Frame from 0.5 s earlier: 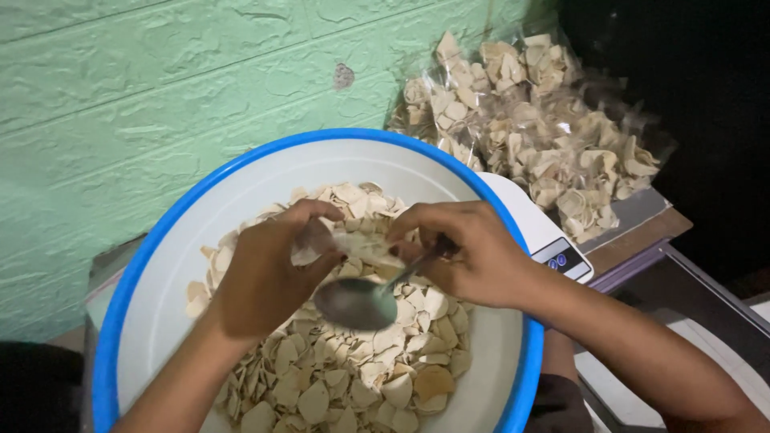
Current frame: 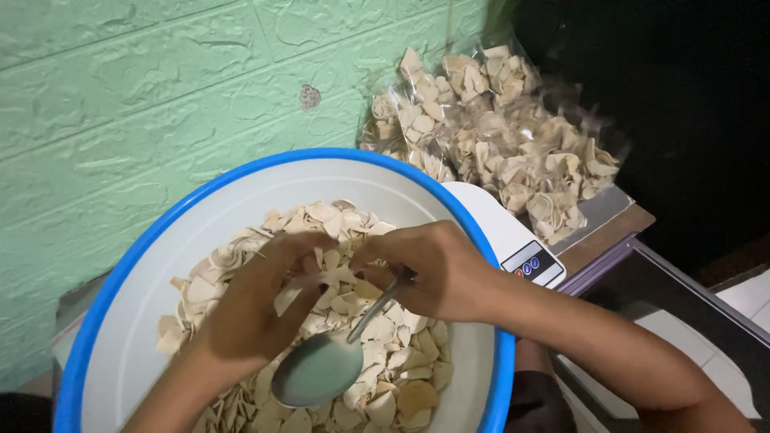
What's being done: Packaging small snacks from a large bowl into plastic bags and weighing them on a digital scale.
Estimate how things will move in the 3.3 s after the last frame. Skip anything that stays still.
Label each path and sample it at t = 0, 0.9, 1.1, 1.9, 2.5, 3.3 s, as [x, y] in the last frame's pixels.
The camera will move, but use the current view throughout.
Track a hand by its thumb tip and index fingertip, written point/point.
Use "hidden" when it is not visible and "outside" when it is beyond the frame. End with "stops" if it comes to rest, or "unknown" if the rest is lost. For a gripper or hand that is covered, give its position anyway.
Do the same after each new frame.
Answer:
metal spoon: [339, 350] [361, 321] [382, 297] [390, 287] [384, 350] [384, 355]
small clear plastic bag: [330, 272] [347, 274] [348, 275] [354, 268] [352, 283] [344, 263]
left hand: [319, 281]/[333, 247] [335, 338]/[332, 324] [325, 348]/[325, 338] [349, 323]/[352, 321] [346, 335]/[361, 316] [347, 313]/[342, 283]
right hand: [362, 271]/[353, 268] [392, 260]/[359, 260] [379, 250]/[364, 252] [384, 242]/[368, 248] [388, 276]/[373, 285] [405, 279]/[391, 276]

